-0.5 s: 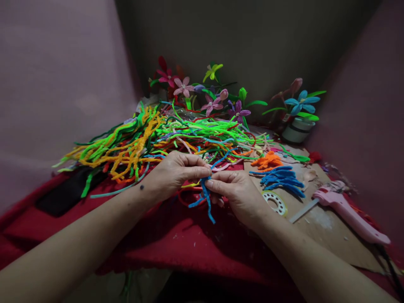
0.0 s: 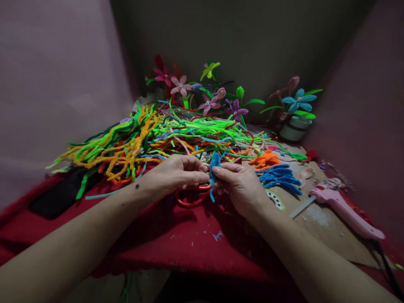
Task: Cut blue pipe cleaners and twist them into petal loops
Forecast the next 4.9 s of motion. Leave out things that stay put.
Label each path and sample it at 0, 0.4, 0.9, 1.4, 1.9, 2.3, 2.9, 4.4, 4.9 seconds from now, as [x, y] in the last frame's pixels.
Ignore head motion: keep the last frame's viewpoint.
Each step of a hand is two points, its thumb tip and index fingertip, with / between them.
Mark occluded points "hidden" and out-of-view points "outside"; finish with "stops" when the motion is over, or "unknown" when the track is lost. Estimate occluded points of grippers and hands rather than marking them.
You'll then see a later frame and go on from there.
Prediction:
blue pipe cleaner petal: [215, 167] [217, 166] [218, 162] [210, 163] [212, 167] [213, 167] [207, 167] stops
left hand: [211, 176]/[207, 177] [210, 174]/[204, 180] [215, 172]/[209, 173] [214, 171]/[211, 178] [208, 175]/[210, 179] [214, 173]/[216, 172] [205, 175]/[209, 175] [211, 171]/[211, 171] [214, 174]/[212, 175]
right hand: [212, 169]/[212, 177] [214, 168]/[215, 173] [213, 169]/[213, 167] [213, 170]/[215, 171] [213, 171]/[214, 178] [215, 174]/[215, 180] [212, 174]/[212, 176] [212, 181]/[214, 184] [205, 179]/[210, 186]

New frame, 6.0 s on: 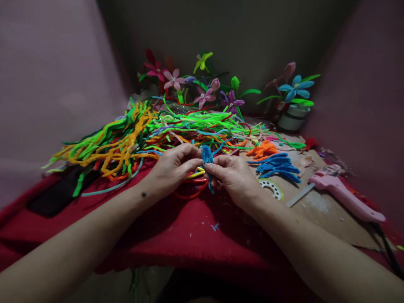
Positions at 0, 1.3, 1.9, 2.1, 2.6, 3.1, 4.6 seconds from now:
blue pipe cleaner petal: [207, 158] [203, 164] [206, 167] [206, 166] [212, 156] [220, 147] [211, 154]
left hand: [203, 161]/[202, 163] [208, 165]/[204, 167] [208, 159]/[203, 168] [206, 153]/[204, 164] [208, 170]/[202, 175] [218, 170]/[209, 175] [207, 158]/[204, 159]
right hand: [205, 165]/[211, 175] [202, 175]/[207, 183] [201, 174]/[209, 187] [202, 171]/[210, 183] [207, 162]/[216, 172] [214, 152]/[215, 156] [208, 163]/[211, 171]

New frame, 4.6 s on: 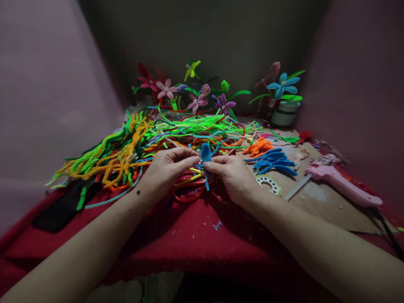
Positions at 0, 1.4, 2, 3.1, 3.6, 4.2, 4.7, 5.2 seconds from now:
blue pipe cleaner petal: [206, 156] [198, 164] [199, 163] [202, 164] [201, 170] [209, 156] [205, 162] [204, 164]
right hand: [203, 164]/[207, 172] [201, 175]/[203, 179] [201, 177]/[205, 181] [201, 171]/[206, 181] [197, 175]/[206, 186] [205, 160]/[212, 168] [208, 156]/[209, 161] [207, 155]/[209, 171]

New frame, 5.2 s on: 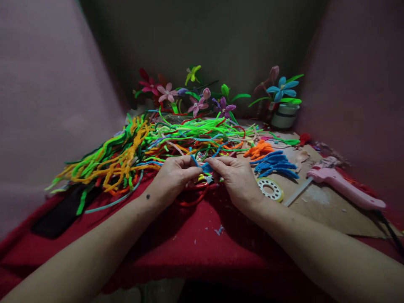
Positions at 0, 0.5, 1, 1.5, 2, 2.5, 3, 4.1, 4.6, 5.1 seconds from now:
left hand: [203, 172]/[199, 177] [203, 172]/[199, 176] [205, 171]/[200, 179] [207, 171]/[200, 178] [204, 176]/[202, 181] [205, 170]/[200, 177] [201, 170]/[194, 177] [201, 170]/[199, 177] [205, 171]/[209, 173] [204, 169]/[200, 174]
right hand: [209, 159]/[210, 175] [205, 167]/[203, 170] [210, 169]/[206, 171] [209, 169]/[207, 170] [210, 172]/[209, 175] [209, 165]/[210, 172] [212, 159]/[212, 170] [208, 172]/[208, 175] [206, 165]/[205, 166] [207, 159]/[208, 166]

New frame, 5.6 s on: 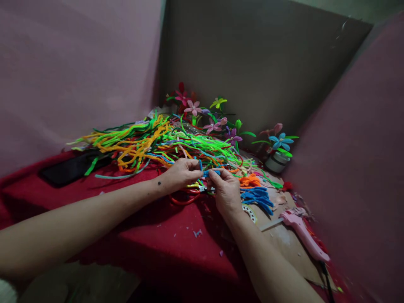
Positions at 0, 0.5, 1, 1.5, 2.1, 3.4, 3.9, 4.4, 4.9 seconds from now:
blue pipe cleaner petal: [210, 173] [208, 171] [206, 176] [210, 173] [202, 173] [200, 182] [208, 175] [211, 173] [213, 173]
left hand: [205, 174]/[198, 178] [205, 174]/[197, 179] [207, 177]/[202, 181] [205, 176]/[201, 176] [204, 177]/[207, 176] [204, 175]/[201, 180] [205, 173]/[202, 175] [204, 172]/[201, 175] [208, 183]/[204, 185]
right hand: [212, 170]/[211, 172] [213, 169]/[208, 177] [210, 171]/[207, 175] [204, 175]/[205, 180] [199, 181]/[200, 190] [195, 186]/[199, 197] [202, 178]/[203, 188] [206, 176]/[207, 177] [207, 175]/[209, 182]

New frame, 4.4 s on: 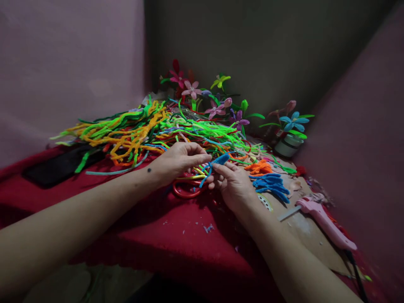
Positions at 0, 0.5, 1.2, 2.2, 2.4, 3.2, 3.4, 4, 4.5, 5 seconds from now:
blue pipe cleaner petal: [218, 162] [221, 162] [222, 162] [220, 163] [220, 165] [219, 163] [221, 163] [221, 164] [244, 145] [262, 171]
left hand: [211, 161]/[207, 164] [215, 173]/[211, 176] [214, 167]/[213, 167] [213, 169]/[209, 175] [212, 170]/[208, 175] [207, 163]/[205, 179] [209, 164]/[210, 184] [202, 171]/[202, 172] [233, 148]/[228, 150] [265, 173]/[255, 174]
right hand: [213, 165]/[215, 166] [214, 164]/[216, 172] [215, 165]/[217, 169] [214, 167]/[216, 173] [215, 168]/[218, 176] [212, 169]/[216, 175] [214, 167]/[215, 171] [218, 168]/[220, 172] [213, 162]/[209, 173] [190, 194]/[193, 201]

